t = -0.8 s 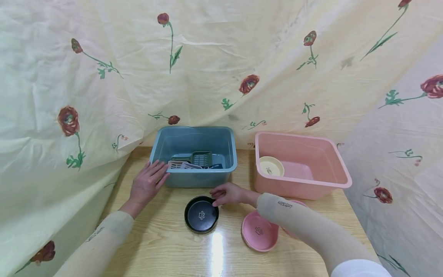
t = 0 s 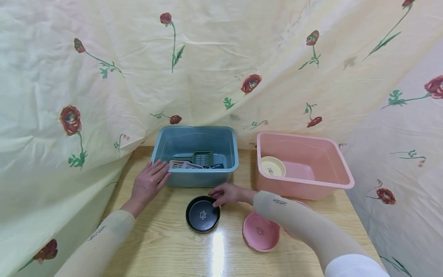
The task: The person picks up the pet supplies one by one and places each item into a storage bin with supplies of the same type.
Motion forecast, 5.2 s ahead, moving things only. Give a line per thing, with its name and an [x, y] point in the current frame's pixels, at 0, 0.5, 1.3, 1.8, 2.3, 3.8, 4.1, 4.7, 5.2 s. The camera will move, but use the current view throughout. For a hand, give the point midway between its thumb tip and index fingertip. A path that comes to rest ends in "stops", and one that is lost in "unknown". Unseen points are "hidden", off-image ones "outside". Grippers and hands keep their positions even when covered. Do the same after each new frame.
right hand: [219, 201] [214, 199] [206, 200] [202, 202] [202, 204] [201, 201] [203, 202] [202, 208] [204, 200]

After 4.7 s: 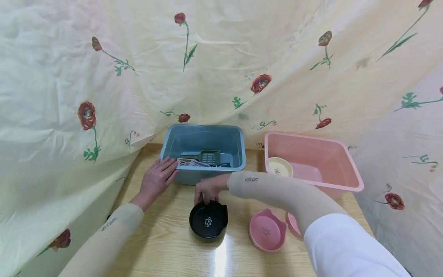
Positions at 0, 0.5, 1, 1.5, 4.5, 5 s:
black cat-ear pet bowl: [208, 220] [212, 214] [226, 196] [257, 179] [313, 174] [313, 174]
right hand: [209, 205] [212, 197] [226, 179] [259, 162] unknown

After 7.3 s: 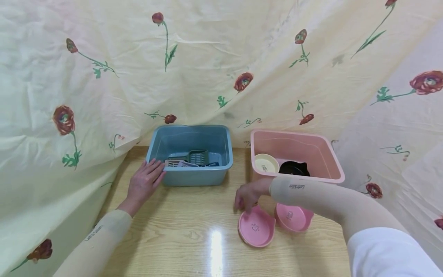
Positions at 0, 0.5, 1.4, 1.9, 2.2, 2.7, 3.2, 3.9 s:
pink cat-ear pet bowl: [256, 227] [256, 227] [256, 226] [251, 225] [249, 224] [245, 219] [254, 195] [276, 158]
right hand: [248, 215] [247, 216] [248, 215] [249, 212] [248, 211] [246, 202] [256, 179] [280, 145]

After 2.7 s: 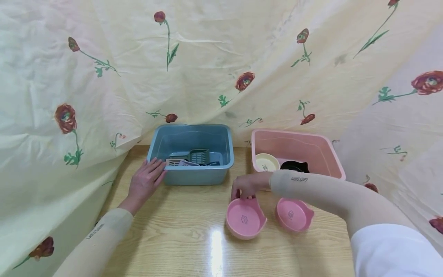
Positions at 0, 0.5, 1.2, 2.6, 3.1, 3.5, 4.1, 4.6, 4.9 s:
pink cat-ear pet bowl: [246, 219] [255, 195] [277, 159] hidden hidden [270, 163] stops
right hand: [247, 202] [256, 179] [281, 145] unknown

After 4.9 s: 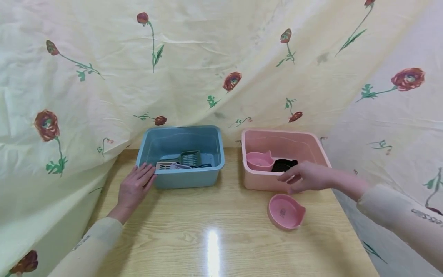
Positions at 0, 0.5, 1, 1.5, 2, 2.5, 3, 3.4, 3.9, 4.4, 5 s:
right hand: [290, 188] [295, 201] [293, 201] [292, 202] [290, 205] stops

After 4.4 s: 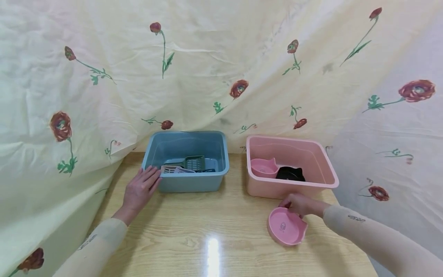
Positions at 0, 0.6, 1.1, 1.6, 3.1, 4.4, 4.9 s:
pink cat-ear pet bowl: [287, 226] [286, 226] [286, 225] [289, 225] [290, 162] [267, 167] [266, 164]
right hand: [291, 212] [291, 212] [292, 211] [292, 209] [290, 147] [272, 154] unknown

